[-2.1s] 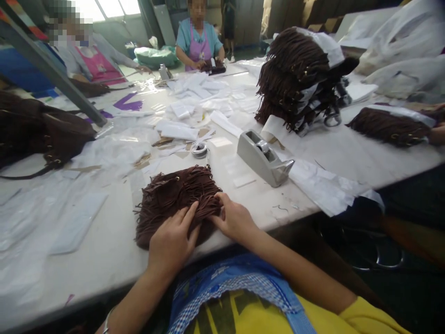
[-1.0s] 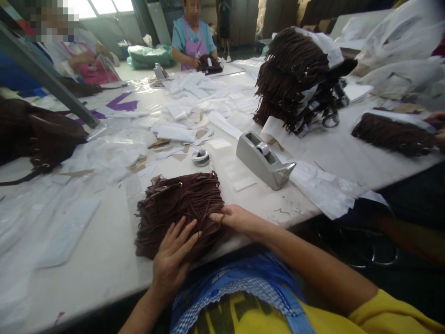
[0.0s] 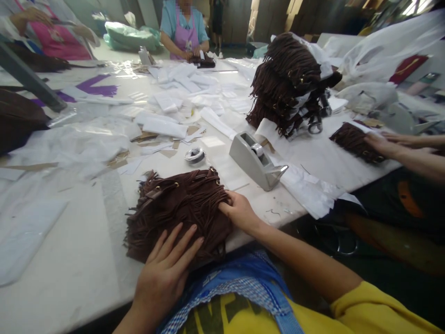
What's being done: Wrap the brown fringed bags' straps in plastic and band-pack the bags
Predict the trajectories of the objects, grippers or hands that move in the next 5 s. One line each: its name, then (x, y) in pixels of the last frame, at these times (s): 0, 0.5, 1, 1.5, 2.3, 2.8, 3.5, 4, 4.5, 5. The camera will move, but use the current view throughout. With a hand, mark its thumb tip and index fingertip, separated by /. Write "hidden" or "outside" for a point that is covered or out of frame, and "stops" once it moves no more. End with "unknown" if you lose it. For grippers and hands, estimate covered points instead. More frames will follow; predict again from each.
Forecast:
brown fringed bag: (179, 215) (185, 212) (184, 215) (189, 217) (190, 216) (194, 210) (184, 206) (182, 207) (192, 207) (191, 202)
left hand: (184, 259)/(203, 240) (200, 253)/(214, 234) (196, 258)/(214, 238) (147, 258)/(151, 243) (153, 262)/(160, 255) (154, 210)/(157, 218) (148, 195)/(159, 185) (160, 193)/(167, 182) (189, 171)/(188, 180) (184, 165)/(179, 182)
right hand: (216, 203)/(212, 202) (229, 212)/(230, 184) (233, 216)/(221, 199) (214, 228)/(199, 213) (187, 221)/(182, 204) (189, 218)/(181, 203) (194, 215)/(184, 207) (185, 187)/(174, 181) (206, 172)/(202, 170) (211, 164)/(207, 164)

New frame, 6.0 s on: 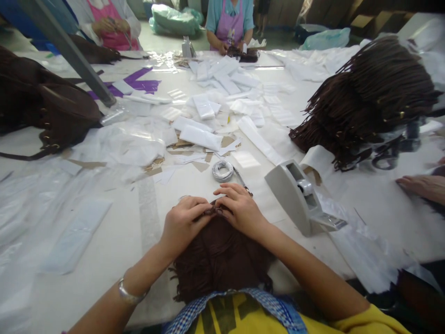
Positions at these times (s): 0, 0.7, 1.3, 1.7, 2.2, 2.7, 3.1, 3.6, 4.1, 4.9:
brown fringed bag: (221, 250) (220, 249) (227, 245) (223, 246) (225, 257) (220, 258) (223, 252) (221, 252) (226, 260) (228, 249)
left hand: (211, 213)/(212, 210) (213, 212)/(210, 206) (214, 216)/(212, 189) (214, 223)/(212, 201) (211, 231)/(220, 222) (220, 219)/(222, 224) (235, 220)/(229, 220) (220, 207)/(214, 211) (204, 208)/(201, 210) (213, 192)/(215, 194)
right hand: (218, 209)/(216, 208) (222, 206)/(220, 210) (251, 200)/(243, 193) (249, 195)/(244, 194) (256, 210)/(243, 197) (250, 242)/(237, 237) (253, 245)/(241, 241) (253, 248)/(260, 250) (266, 290)/(273, 288) (267, 269)/(272, 267)

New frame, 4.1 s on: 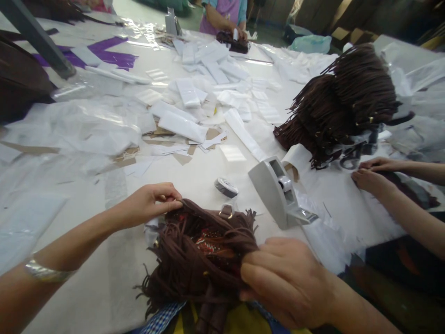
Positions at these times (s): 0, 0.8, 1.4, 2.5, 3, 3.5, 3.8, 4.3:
brown fringed bag: (203, 260) (206, 248) (209, 250) (181, 253) (174, 243) (181, 255) (182, 259) (182, 248)
left hand: (182, 204)/(180, 206) (193, 187)/(196, 188) (191, 282)/(201, 278) (149, 254)/(158, 233) (121, 233)/(132, 225) (155, 238)/(158, 241) (151, 268)/(157, 259) (145, 234)/(149, 239)
right hand: (243, 291)/(250, 286) (245, 267)/(250, 264) (206, 208)/(199, 195) (177, 208)/(173, 204) (153, 289)/(147, 272) (183, 204)/(178, 199) (188, 207)/(186, 209) (201, 201)/(202, 204)

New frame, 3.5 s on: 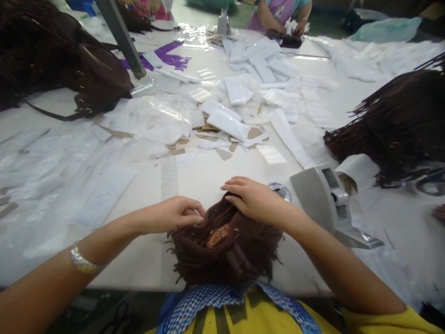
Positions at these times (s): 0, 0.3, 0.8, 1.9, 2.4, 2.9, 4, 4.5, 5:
brown fringed bag: (226, 243) (227, 246) (225, 237) (223, 230) (218, 229) (217, 227) (221, 240) (227, 247) (227, 249)
left hand: (206, 222)/(205, 225) (204, 247)/(206, 241) (197, 216)/(197, 221) (199, 214)/(203, 218) (196, 218)/(214, 217) (197, 194)/(196, 187) (212, 284)/(230, 271) (224, 260)/(236, 241) (155, 290)/(162, 271)
right hand: (229, 197)/(223, 192) (232, 200)/(228, 202) (243, 198)/(243, 201) (221, 265)/(232, 275) (236, 220)/(232, 206) (245, 183)/(246, 184) (291, 267)/(276, 261) (243, 283)/(232, 276) (243, 283)/(234, 279)

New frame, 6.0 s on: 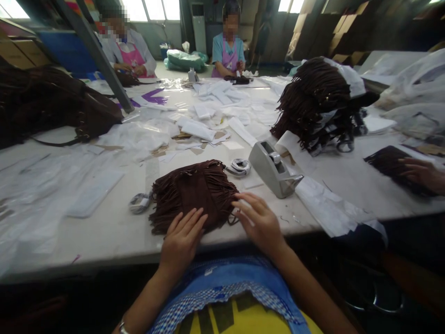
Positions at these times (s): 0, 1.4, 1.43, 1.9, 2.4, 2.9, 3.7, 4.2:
left hand: (198, 231)/(207, 217) (195, 206)/(201, 195) (196, 208)/(201, 196) (199, 224)/(210, 209) (203, 234)/(215, 220) (199, 234)/(211, 220) (210, 227)/(211, 229) (135, 233)/(140, 227)
right hand: (241, 211)/(234, 203) (202, 250)/(203, 224) (201, 248)/(202, 223) (193, 238)/(195, 213) (234, 211)/(228, 201) (236, 201)/(225, 186) (252, 200)/(245, 196) (209, 214)/(202, 198)

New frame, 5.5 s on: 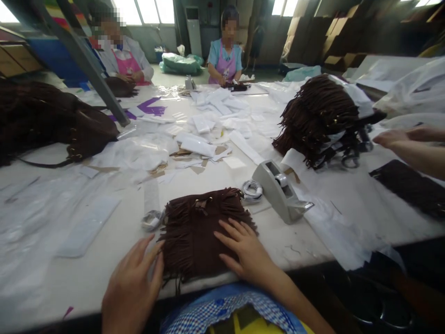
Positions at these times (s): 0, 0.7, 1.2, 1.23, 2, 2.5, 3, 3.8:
coiled strap wrapped in plastic: (251, 190) (251, 190) (251, 190) (251, 190) (244, 183) (230, 169) (214, 183) (213, 204)
left hand: (164, 256)/(168, 238) (192, 222)/(196, 204) (163, 205)/(164, 197) (173, 206)/(175, 197) (209, 216)/(215, 200) (226, 203)/(229, 191) (203, 195)/(204, 196) (204, 204)/(206, 204)
right hand: (223, 258)/(214, 235) (225, 257)/(214, 234) (225, 260)/(215, 234) (224, 261)/(215, 234) (250, 186)/(257, 178) (237, 170)/(238, 161) (219, 180)/(216, 175) (216, 197)/(211, 202)

